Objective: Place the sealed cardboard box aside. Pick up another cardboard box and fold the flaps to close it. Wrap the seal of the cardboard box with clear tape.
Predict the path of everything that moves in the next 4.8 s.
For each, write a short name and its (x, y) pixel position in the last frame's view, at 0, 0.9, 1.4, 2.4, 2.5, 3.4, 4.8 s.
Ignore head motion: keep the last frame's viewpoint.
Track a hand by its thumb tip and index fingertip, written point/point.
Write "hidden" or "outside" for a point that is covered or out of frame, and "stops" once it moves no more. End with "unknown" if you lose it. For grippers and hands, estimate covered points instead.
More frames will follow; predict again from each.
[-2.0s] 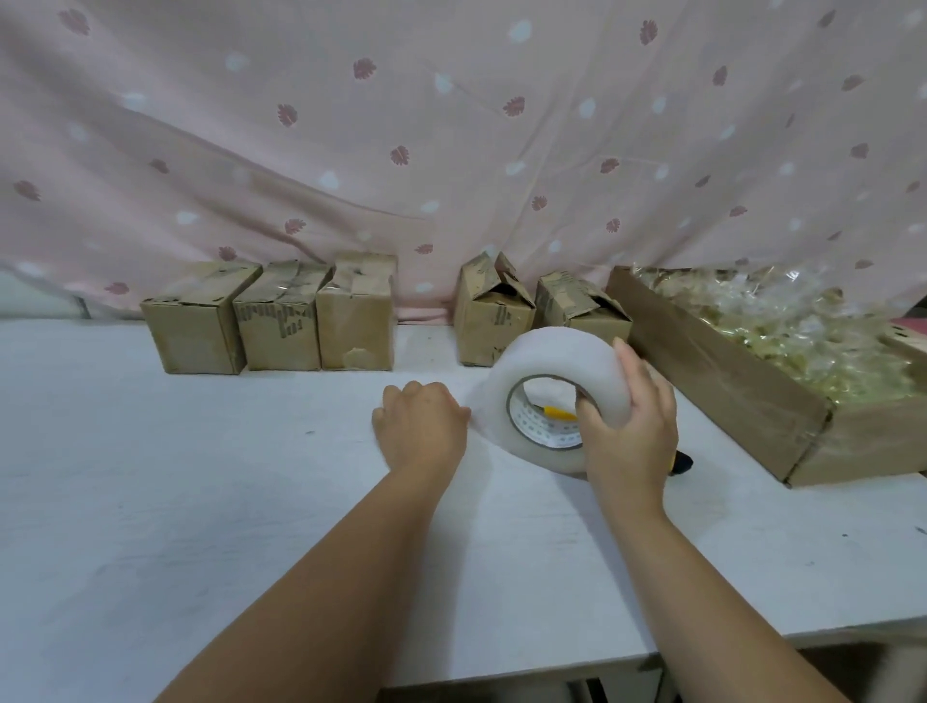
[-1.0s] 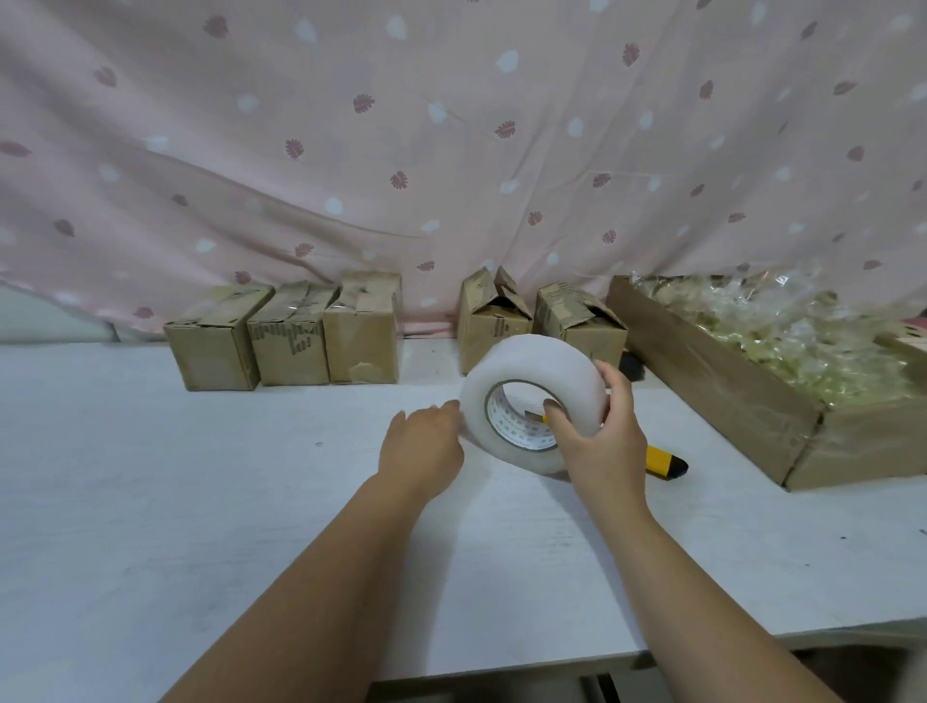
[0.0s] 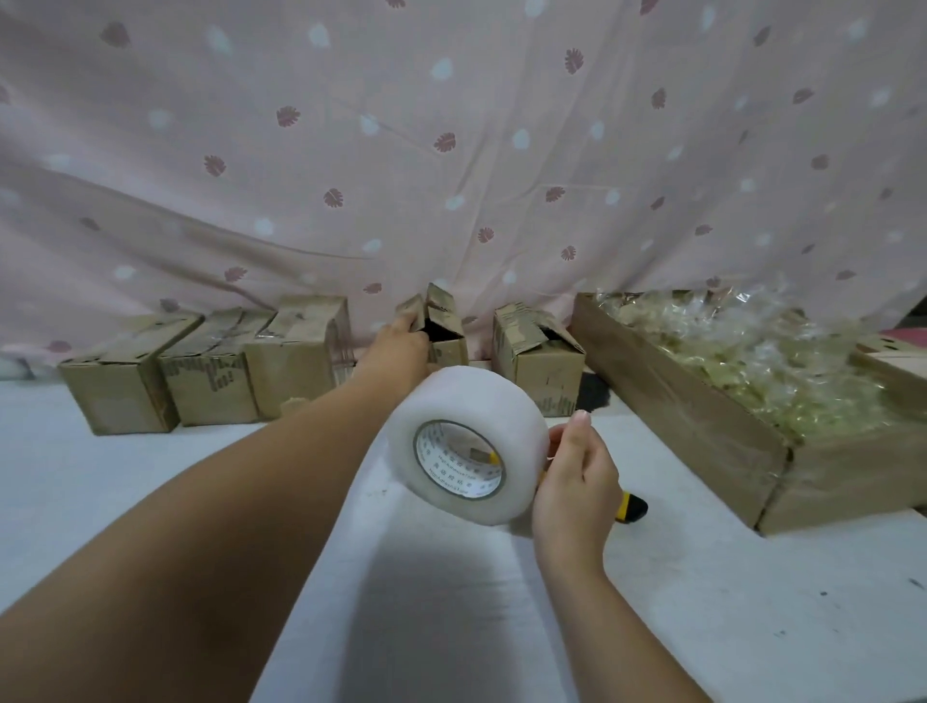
roll of clear tape: (468, 445) (471, 446) (471, 446) (471, 446) (467, 446) (354, 421) (467, 389)
small cardboard box: (436, 335) (288, 313) (252, 549) (242, 546) (246, 545) (254, 541) (261, 578)
left hand: (435, 362)/(420, 344) (297, 353)/(257, 266) (259, 583)/(233, 422) (271, 582)/(273, 516) (268, 586)/(272, 514) (282, 587)/(262, 509) (259, 442)/(259, 521)
right hand: (584, 410)/(540, 445) (585, 415)/(571, 435) (261, 556)/(305, 445) (485, 489)/(565, 444) (471, 485)/(528, 451) (375, 441)/(406, 426) (402, 412)/(379, 409)

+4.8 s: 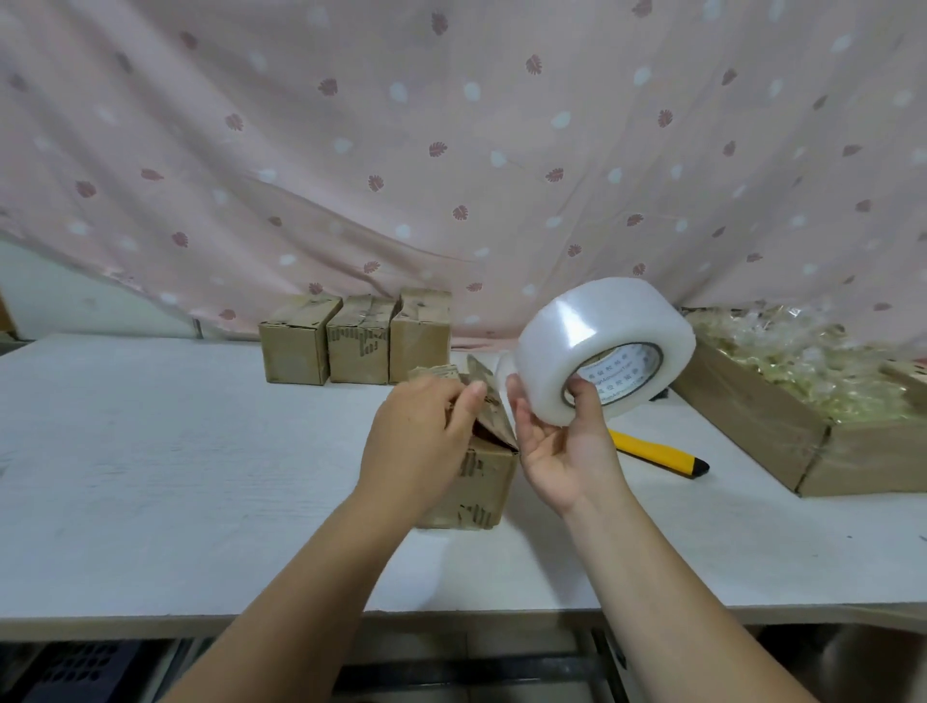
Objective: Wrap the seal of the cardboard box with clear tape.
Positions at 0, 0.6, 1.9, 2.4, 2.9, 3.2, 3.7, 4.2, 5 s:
roll of clear tape: (605, 352) (531, 325) (495, 341) (493, 339) (487, 331) (499, 328) (479, 338) (534, 336) (483, 334)
left hand: (475, 373)/(467, 425) (424, 337)/(470, 380) (398, 356)/(403, 362) (422, 388)/(385, 359) (421, 383)/(411, 338) (404, 398)/(379, 338) (382, 402)/(365, 361) (398, 399)/(373, 358) (399, 398)/(360, 382)
right hand: (552, 367)/(523, 369) (512, 349)/(483, 369) (508, 339)/(479, 367) (503, 339)/(472, 369) (502, 322)/(479, 358) (507, 327)/(494, 368) (494, 330)/(485, 366) (542, 340)/(490, 380) (501, 322)/(488, 362)

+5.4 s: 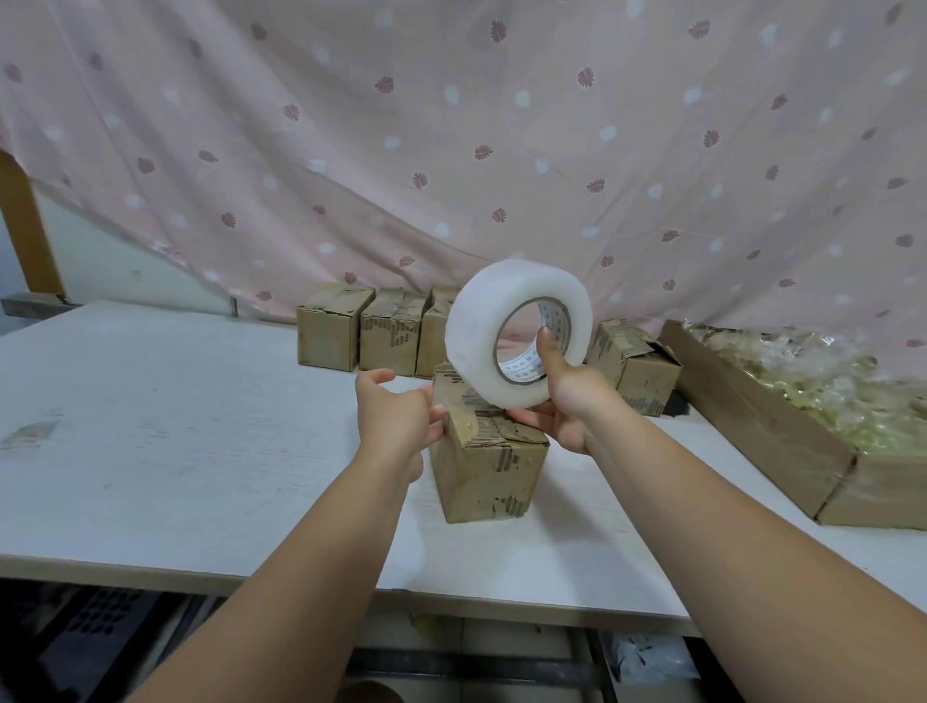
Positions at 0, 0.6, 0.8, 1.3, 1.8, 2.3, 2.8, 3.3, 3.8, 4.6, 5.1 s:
roll of clear tape: (520, 333) (519, 333) (519, 333) (518, 332) (540, 333) (588, 376) (599, 415) (586, 406) (553, 361) (580, 363) (604, 432)
small cardboard box: (487, 449) (489, 450) (489, 451) (509, 457) (501, 443) (499, 439) (499, 441) (481, 427) (512, 461) (499, 452) (499, 450)
left hand: (422, 388)/(394, 366) (432, 397)/(401, 388) (426, 438)/(400, 415) (516, 408)/(451, 359) (499, 416)/(462, 363) (499, 413)/(476, 374) (500, 416)/(491, 388) (538, 430)/(510, 368) (514, 427)/(483, 372) (504, 425)/(464, 377) (505, 428)/(461, 378)
right hand: (537, 325)/(522, 364) (537, 324)/(521, 361) (539, 323)/(522, 362) (517, 345)/(514, 367) (553, 350)/(556, 355) (589, 391)/(593, 399) (597, 429)/(601, 432) (587, 427)/(604, 415) (566, 377)/(576, 378) (589, 380)/(595, 372) (614, 442)/(621, 433)

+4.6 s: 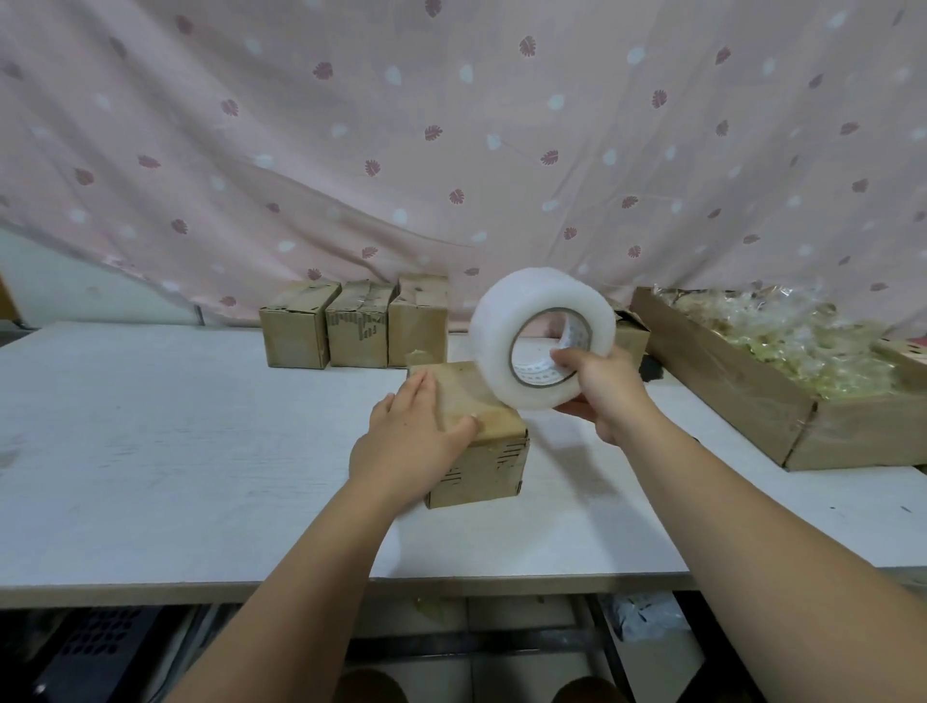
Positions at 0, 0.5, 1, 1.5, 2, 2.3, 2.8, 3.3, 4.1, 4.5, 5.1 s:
roll of clear tape: (543, 338) (574, 403) (589, 367) (461, 342) (467, 338) (521, 339) (575, 419) (567, 419) (561, 358) (509, 353) (584, 374)
small cardboard box: (469, 433) (470, 432) (482, 428) (448, 461) (447, 460) (448, 448) (450, 443) (458, 453) (497, 462) (480, 474) (484, 457)
left hand: (470, 406)/(429, 363) (471, 409)/(426, 364) (441, 416)/(430, 384) (398, 398)/(385, 353) (426, 405)/(430, 370) (421, 411)/(435, 364) (424, 412)/(448, 365) (531, 406)/(483, 376) (477, 412)/(492, 372) (504, 432)/(472, 382) (497, 430)/(456, 369)
right hand: (553, 353)/(559, 345) (584, 412)/(590, 402) (605, 355)/(607, 358) (468, 364)/(483, 344) (480, 368)/(486, 358) (535, 364)/(537, 351) (596, 430)/(595, 417) (582, 420)/(598, 391) (578, 341)/(598, 320) (509, 382)/(517, 375) (591, 374)/(598, 361)

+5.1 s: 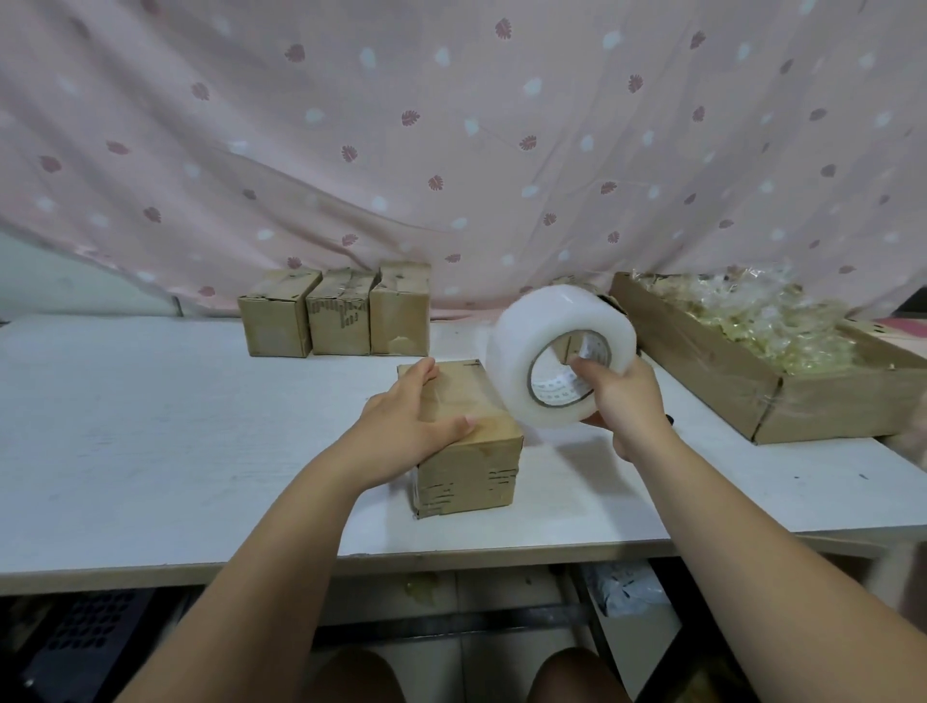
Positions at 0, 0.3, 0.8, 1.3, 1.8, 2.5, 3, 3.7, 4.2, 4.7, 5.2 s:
roll of clear tape: (562, 355) (574, 404) (571, 405) (544, 341) (453, 330) (557, 367) (553, 416) (543, 400) (496, 334) (488, 330) (582, 394)
small cardboard box: (465, 438) (463, 436) (454, 420) (483, 439) (440, 455) (443, 432) (449, 434) (440, 417) (463, 447) (463, 449) (464, 428)
left hand: (476, 410)/(436, 353) (469, 408)/(442, 358) (541, 437)/(492, 374) (499, 397)/(456, 337) (432, 394)/(432, 376) (418, 395)/(414, 360) (457, 387)/(461, 355) (465, 394)/(456, 328) (433, 396)/(460, 357) (443, 396)/(442, 386) (439, 400)/(434, 362)
right hand: (569, 356)/(576, 342) (585, 401)/(591, 394) (584, 407)/(596, 399) (566, 319)/(573, 325) (453, 357)/(486, 332) (582, 380)/(582, 359) (585, 420)/(583, 382) (558, 414)/(572, 399) (507, 328)/(527, 325) (497, 364)/(504, 363) (593, 413)/(595, 413)

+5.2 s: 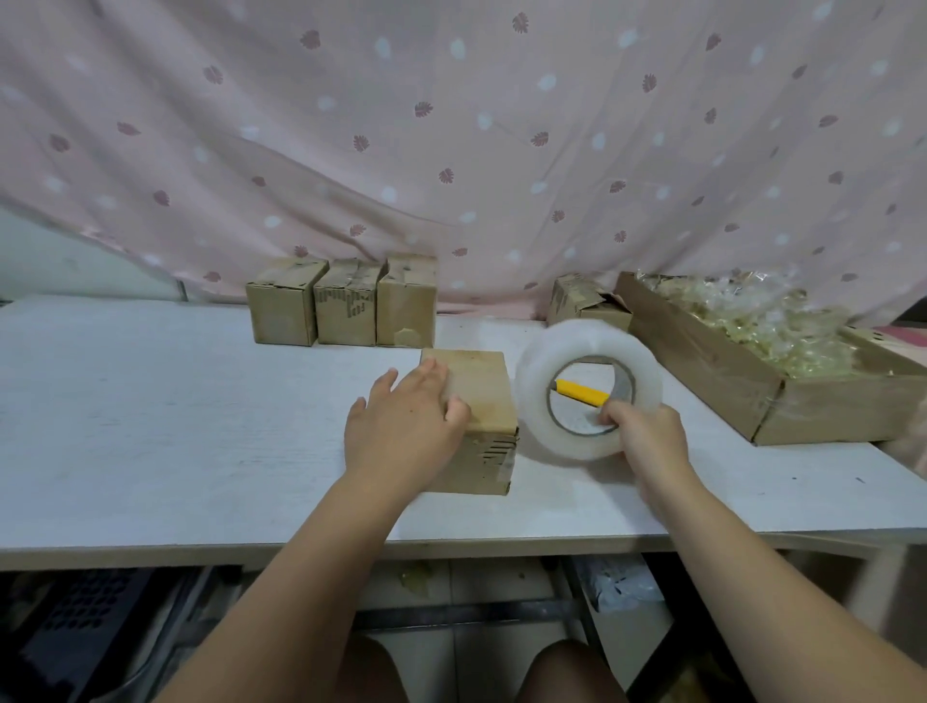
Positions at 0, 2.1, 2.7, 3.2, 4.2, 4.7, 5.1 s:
roll of clear tape: (588, 390) (529, 316) (582, 356) (578, 398) (552, 323) (491, 324) (586, 364)
small cardboard box: (471, 420) (477, 432) (477, 426) (477, 425) (506, 433) (481, 443) (481, 428)
left hand: (447, 391)/(443, 354) (431, 390)/(439, 352) (436, 387)/(441, 349) (440, 387)/(448, 341) (482, 376)/(469, 325) (469, 389)/(448, 368) (467, 388)/(438, 351)
right hand: (598, 410)/(601, 410) (546, 338)/(551, 325) (598, 372)/(602, 349) (590, 417)/(596, 399) (568, 299)/(588, 280) (501, 349)/(511, 340) (596, 385)/(601, 367)

